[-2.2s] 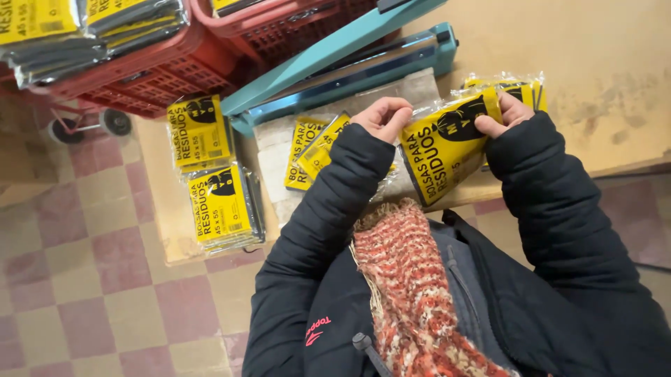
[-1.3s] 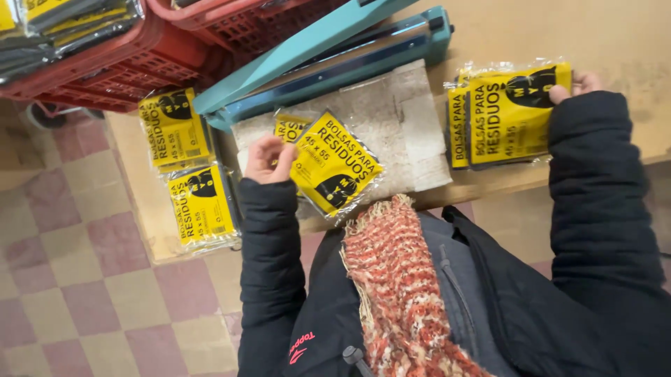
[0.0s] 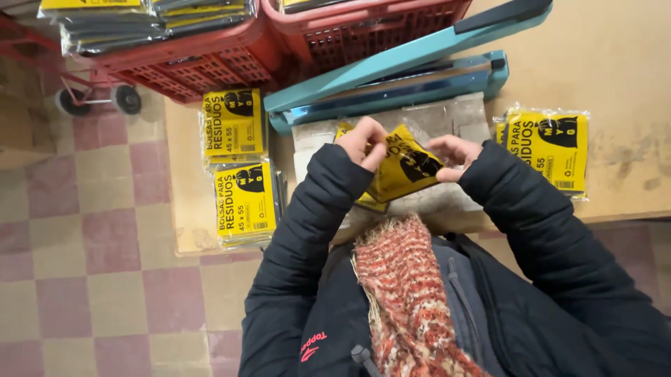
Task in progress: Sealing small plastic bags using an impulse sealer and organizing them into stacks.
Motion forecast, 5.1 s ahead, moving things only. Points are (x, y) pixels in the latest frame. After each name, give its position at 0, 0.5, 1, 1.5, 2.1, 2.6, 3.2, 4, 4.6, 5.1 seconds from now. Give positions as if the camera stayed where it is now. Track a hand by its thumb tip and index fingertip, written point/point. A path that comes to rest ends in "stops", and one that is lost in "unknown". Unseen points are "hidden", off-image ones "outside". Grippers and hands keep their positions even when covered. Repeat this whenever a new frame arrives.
teal impulse sealer arm: (409, 54) (409, 54) (409, 54) (409, 54) (409, 54) (406, 35) (404, 68) stops
yellow trash bag pack: (404, 165) (412, 164) (403, 153) (394, 127) (390, 127) (398, 127) (395, 124) (398, 124) stops
left hand: (384, 144)/(382, 138) (379, 134)/(386, 136) (355, 164)/(347, 139) (360, 116)/(351, 113) (354, 120)/(349, 119) (370, 126)/(366, 117) (402, 170)/(399, 127) (405, 171)/(404, 135) (366, 122)/(354, 119) (363, 119)/(354, 119)
right hand: (440, 175)/(429, 148) (448, 131)/(444, 132) (435, 109)/(434, 110) (427, 82)/(432, 76) (400, 137)/(404, 89) (417, 48)/(417, 33) (415, 65)/(423, 52) (417, 67)/(425, 56) (417, 74)/(426, 61) (417, 75)/(428, 62)

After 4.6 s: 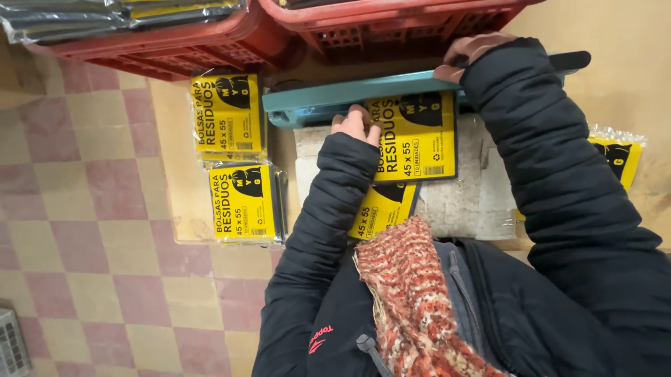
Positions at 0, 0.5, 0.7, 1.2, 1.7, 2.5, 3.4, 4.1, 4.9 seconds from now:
yellow trash bag pack: (414, 136) (415, 134) (416, 134) (415, 136) (404, 156) (399, 227) (404, 208) (451, 169) (575, 176)
yellow trash bag pack: (384, 206) (384, 206) (384, 206) (384, 206) (384, 206) (384, 206) (384, 206) (362, 194) (372, 189)
left hand: (376, 124)/(364, 120) (374, 120)/(363, 119) (374, 122)/(364, 121) (384, 126)/(363, 113) (376, 136)/(367, 137) (365, 190)/(367, 183) (363, 167)/(362, 164) (337, 159)/(333, 156) (337, 159)/(329, 159)
right hand: (438, 74)/(451, 57) (439, 73)/(453, 57) (438, 72)/(452, 55) (436, 63)/(450, 46) (477, 100)/(475, 100) (426, 187)/(414, 173) (429, 146)/(426, 152) (498, 127)/(497, 130) (420, 173)/(425, 146)

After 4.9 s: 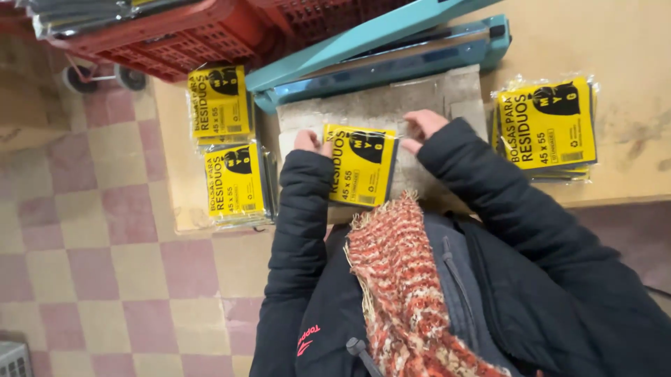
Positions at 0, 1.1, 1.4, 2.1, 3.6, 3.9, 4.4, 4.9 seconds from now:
teal impulse sealer arm: (383, 28) (383, 28) (392, 37) (392, 40) (399, 24) stops
yellow trash bag pack: (361, 165) (370, 111) (367, 110) (372, 107) (386, 108) (543, 108) (549, 105) (549, 105)
yellow trash bag pack: (218, 102) (218, 102) (218, 102) (220, 102) (287, 145) (365, 127) (379, 147) (370, 131)
left hand: (324, 140)/(317, 141) (326, 93)/(318, 100) (325, 94)/(319, 100) (204, 105)/(186, 103) (244, 139)/(244, 136) (320, 149)/(321, 142) (336, 136)/(335, 130) (325, 99)/(323, 98)
right hand: (405, 144)/(407, 117) (383, 66)/(385, 66) (365, 35)/(377, 22) (379, 41)/(391, 28) (416, 98)/(428, 87) (573, 101)/(574, 79) (416, 111)/(412, 108) (405, 85)/(406, 83)

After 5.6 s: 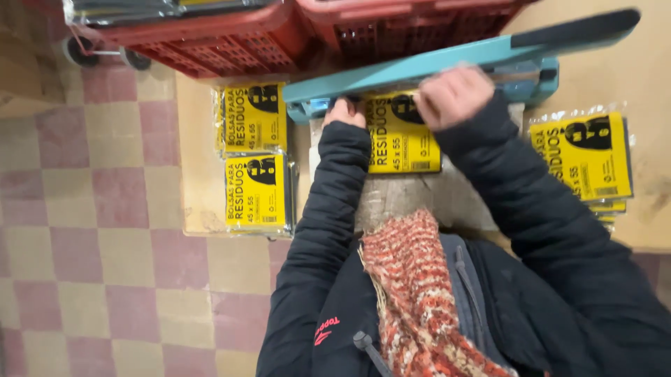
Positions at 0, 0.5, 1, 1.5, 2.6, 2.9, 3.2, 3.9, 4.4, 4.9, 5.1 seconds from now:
teal impulse sealer arm: (457, 58) (437, 74) (433, 74) (447, 75) (444, 57) (444, 57) (444, 57) (451, 71) (435, 78) stops
yellow trash bag pack: (403, 133) (401, 133) (406, 131) (406, 131) (535, 145) (574, 162) (600, 166) stops
yellow trash bag pack: (255, 117) (255, 117) (251, 114) (241, 105) (416, 170) (431, 157) (414, 143) (414, 135) stops
left hand: (358, 103)/(351, 110) (357, 102)/(347, 115) (227, 106)/(213, 109) (208, 91)/(203, 89) (370, 165)/(368, 162) (385, 143)/(388, 140) (376, 127)/(372, 127) (374, 119)/(370, 116) (369, 115)/(367, 115) (224, 121)/(209, 128) (212, 116)/(207, 119)
right hand: (419, 89)/(429, 94) (417, 64)/(427, 55) (415, 62)/(426, 54) (425, 64)/(435, 56) (564, 134)/(562, 118) (553, 130)/(577, 112) (444, 110)/(444, 99) (431, 59)/(442, 53) (425, 79)/(433, 70) (423, 76)/(432, 68) (425, 73)/(432, 66)

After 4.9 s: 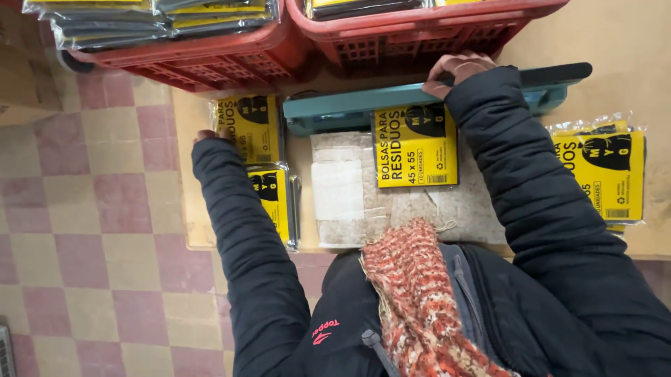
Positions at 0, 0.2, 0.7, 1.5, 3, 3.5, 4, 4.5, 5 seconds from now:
teal impulse sealer arm: (436, 92) (434, 92) (445, 99) (461, 85) (441, 91) (437, 94) (432, 92) (431, 93) (452, 69)
yellow trash bag pack: (415, 146) (415, 146) (415, 146) (518, 153) (568, 177) stops
yellow trash bag pack: (247, 129) (246, 128) (251, 131) (395, 168) (412, 143) (411, 144) (411, 144) (411, 144) (409, 135)
left hand: (227, 130)/(212, 137) (215, 126)/(209, 128) (224, 138)/(214, 137) (351, 181)/(349, 175) (371, 133)/(367, 136) (231, 135)/(218, 137) (214, 127)/(207, 130) (213, 128)/(210, 129) (227, 129)/(219, 131)
right hand: (426, 89)/(434, 81) (428, 86)/(434, 79) (441, 88)/(442, 80) (565, 141)/(578, 134) (425, 90)/(428, 77) (424, 89)/(428, 80) (423, 86)/(425, 78) (422, 85)/(427, 77) (431, 137)/(457, 119)

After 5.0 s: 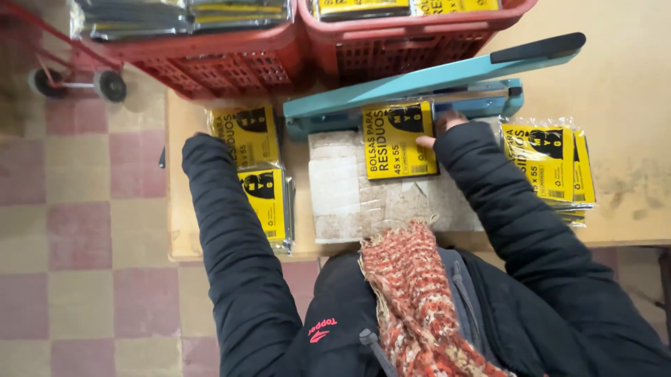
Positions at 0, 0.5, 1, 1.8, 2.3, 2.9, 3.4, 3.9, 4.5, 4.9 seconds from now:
teal impulse sealer arm: (434, 76) (434, 76) (434, 76) (434, 76) (434, 76) (428, 97) (432, 92) (445, 95) (498, 91) (498, 91)
yellow trash bag pack: (399, 139) (391, 136) (532, 160) (564, 162) stops
yellow trash bag pack: (244, 134) (242, 135) (253, 113) (402, 154) (401, 150) (405, 147) (405, 147) (405, 147) (423, 153) (412, 128)
yellow trash bag pack: hidden hidden (259, 141) (259, 141) (259, 141) (259, 141) (238, 147) (233, 125) (377, 200) (397, 184)
left hand: (216, 140)/(207, 143) (215, 141)/(205, 144) (229, 132)/(223, 124) (368, 141)/(363, 144) (362, 136)/(356, 135) (330, 125)/(324, 133) (212, 147)/(203, 152) (206, 123)/(203, 127) (328, 199)/(325, 198) (347, 184)/(345, 184)
right hand: (420, 140)/(442, 123) (418, 134)/(426, 126) (549, 161)/(567, 155) (430, 121)/(435, 116) (416, 93)/(424, 86) (412, 96)/(417, 86) (411, 94)/(415, 84) (416, 93)/(422, 86) (433, 149)/(458, 115) (434, 132)/(451, 105)

